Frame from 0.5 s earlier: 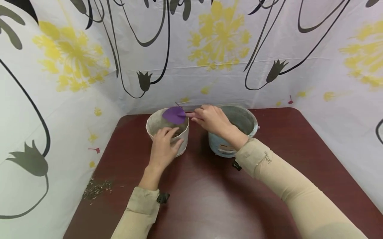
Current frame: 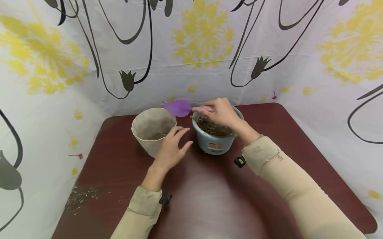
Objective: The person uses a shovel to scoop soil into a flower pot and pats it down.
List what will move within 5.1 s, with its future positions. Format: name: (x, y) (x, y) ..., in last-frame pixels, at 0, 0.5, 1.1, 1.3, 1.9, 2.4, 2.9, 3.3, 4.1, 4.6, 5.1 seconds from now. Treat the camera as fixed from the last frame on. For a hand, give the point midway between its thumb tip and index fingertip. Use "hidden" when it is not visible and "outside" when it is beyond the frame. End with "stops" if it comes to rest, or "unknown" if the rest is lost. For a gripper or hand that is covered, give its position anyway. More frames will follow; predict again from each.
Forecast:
purple trowel with pink handle: (193, 109) (225, 107) (238, 113) (235, 116) (224, 123) (224, 125) (225, 124) (227, 123) (230, 121) (231, 120) (226, 116)
left hand: (194, 136) (207, 137) (209, 135) (210, 135) (210, 135) (210, 136) (210, 137) (210, 137) (210, 137) (210, 135) (199, 129)
right hand: (202, 109) (236, 108) (249, 115) (247, 118) (236, 125) (237, 127) (232, 123) (236, 123) (241, 121) (240, 120) (236, 116)

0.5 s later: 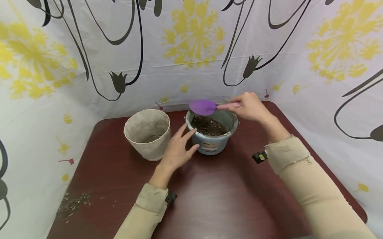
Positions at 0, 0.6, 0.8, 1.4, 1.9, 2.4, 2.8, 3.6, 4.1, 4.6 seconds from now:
purple trowel with pink handle: (217, 107) (231, 113) (228, 116) (217, 123) (218, 124) (219, 123) (220, 122) (224, 120) (224, 119) (219, 116)
left hand: (201, 137) (202, 135) (203, 136) (204, 135) (204, 136) (204, 137) (204, 137) (203, 137) (203, 135) (192, 129)
right hand: (229, 108) (242, 114) (240, 117) (229, 124) (230, 126) (226, 123) (229, 122) (234, 120) (233, 119) (228, 115)

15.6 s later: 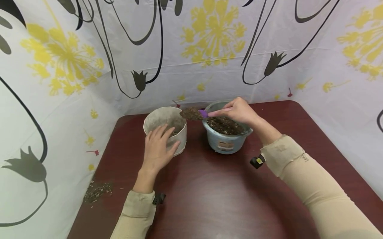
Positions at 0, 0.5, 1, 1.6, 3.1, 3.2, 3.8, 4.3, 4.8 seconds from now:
purple trowel with pink handle: (209, 115) (202, 116) (194, 116) (187, 117) (188, 114) (190, 113) (211, 109) (225, 110) (235, 111)
left hand: (180, 135) (179, 135) (176, 136) (168, 136) (173, 136) (174, 136) (182, 133) (192, 133) (198, 131)
right hand: (224, 117) (218, 117) (203, 116) (197, 117) (200, 114) (202, 114) (222, 111) (237, 112) (245, 111)

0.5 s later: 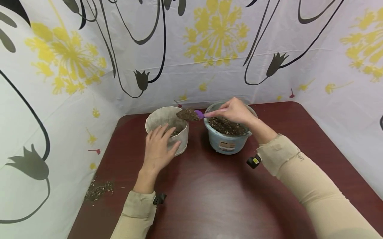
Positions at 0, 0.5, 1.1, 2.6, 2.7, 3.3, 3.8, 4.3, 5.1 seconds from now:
purple trowel with pink handle: (205, 116) (196, 116) (189, 116) (190, 114) (192, 113) (214, 109) (227, 110) (237, 111) (251, 115)
left hand: (181, 135) (178, 135) (170, 136) (175, 136) (176, 135) (184, 133) (194, 133) (200, 131) (216, 131)
right hand: (221, 117) (205, 116) (199, 117) (203, 114) (204, 114) (224, 111) (239, 113) (247, 111) (263, 118)

